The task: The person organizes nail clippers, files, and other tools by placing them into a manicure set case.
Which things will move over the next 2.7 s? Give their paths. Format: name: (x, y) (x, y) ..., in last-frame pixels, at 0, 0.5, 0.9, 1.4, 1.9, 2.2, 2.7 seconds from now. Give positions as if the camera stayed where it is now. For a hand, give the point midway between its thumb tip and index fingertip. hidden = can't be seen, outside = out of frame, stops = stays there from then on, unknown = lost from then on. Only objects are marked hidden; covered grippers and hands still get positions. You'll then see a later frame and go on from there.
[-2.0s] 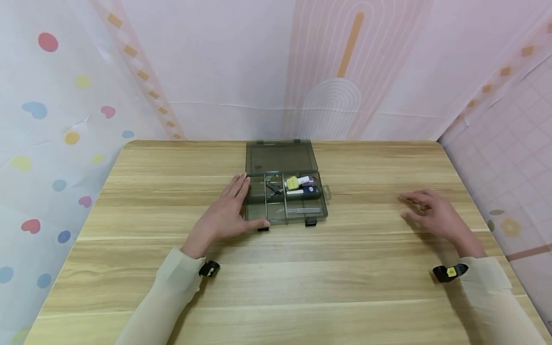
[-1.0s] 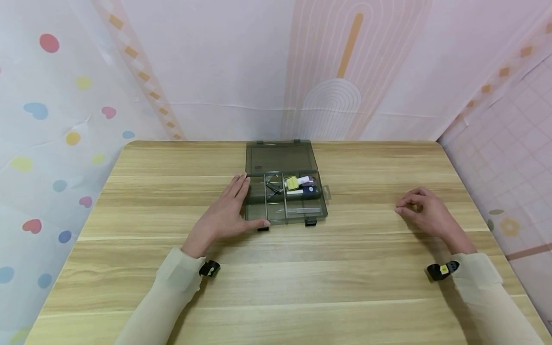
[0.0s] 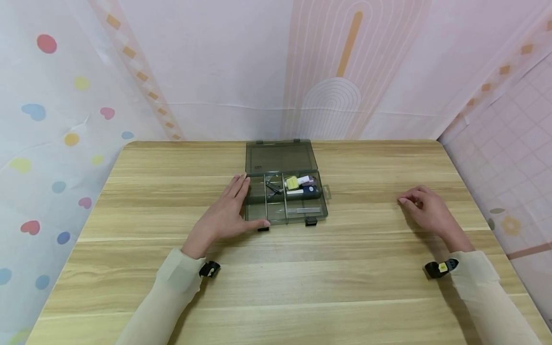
small clear false nail tip: (398, 201) (396, 204) (394, 207) (376, 198) (351, 190) (337, 189) hidden
right hand: (384, 201) (382, 205) (381, 207) (362, 197) (339, 189) (324, 188) unknown

